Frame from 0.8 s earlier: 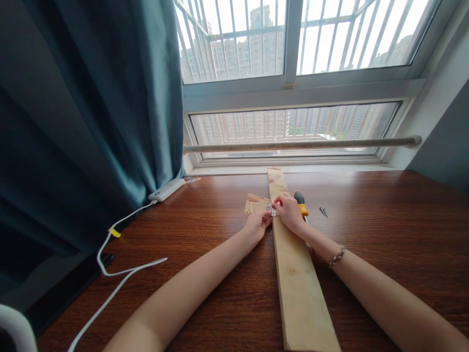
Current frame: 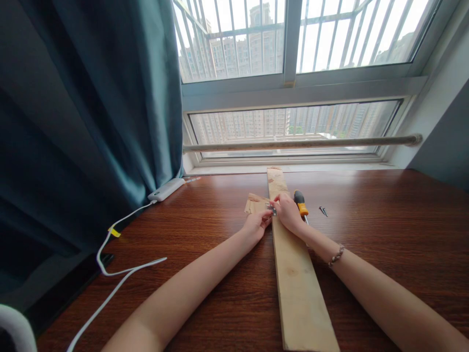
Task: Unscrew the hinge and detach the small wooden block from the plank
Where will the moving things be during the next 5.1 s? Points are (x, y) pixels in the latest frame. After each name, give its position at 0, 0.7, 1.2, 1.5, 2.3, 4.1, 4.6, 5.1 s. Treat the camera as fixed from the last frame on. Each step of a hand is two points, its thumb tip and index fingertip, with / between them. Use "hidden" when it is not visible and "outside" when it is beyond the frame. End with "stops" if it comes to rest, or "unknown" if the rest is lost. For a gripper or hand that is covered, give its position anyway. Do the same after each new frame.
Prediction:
small wooden block: (256, 205) (255, 205) (256, 205) (255, 203) (240, 207) (213, 220) (204, 219) (216, 222)
small metal hinge: (272, 208) (272, 210) (274, 208) (278, 202) (274, 205) hidden (215, 210) (215, 210)
left hand: (272, 212)/(270, 206) (272, 212)/(269, 207) (271, 211)/(270, 206) (268, 208)/(267, 205) (247, 206)/(248, 207) (221, 221)/(222, 217) (213, 221)/(211, 212) (221, 222)/(226, 224)
right hand: (274, 201)/(275, 202) (272, 201)/(271, 204) (273, 199)/(271, 200) (278, 193)/(277, 196) (274, 197)/(276, 203) (281, 195)/(281, 196) (322, 202)/(329, 204) (324, 209)/(325, 209)

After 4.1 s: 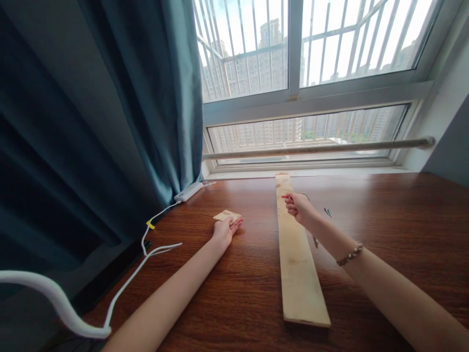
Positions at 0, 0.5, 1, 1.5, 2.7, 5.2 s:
long wooden plank: (295, 244) (295, 244) (295, 244) (295, 244) (295, 244) (209, 190)
bunch of dark screws: (328, 211) (328, 211) hidden hidden (236, 223) (235, 222)
left hand: (234, 218)/(234, 214) (227, 218)/(226, 210) (233, 218)/(238, 220) (232, 217)/(233, 207) (234, 218)/(237, 211) (207, 183)/(207, 181)
right hand: (285, 195)/(285, 197) (327, 203)/(333, 206) (329, 210)/(330, 211) (301, 204)/(303, 209) (236, 203)/(237, 202) (308, 216)/(305, 206)

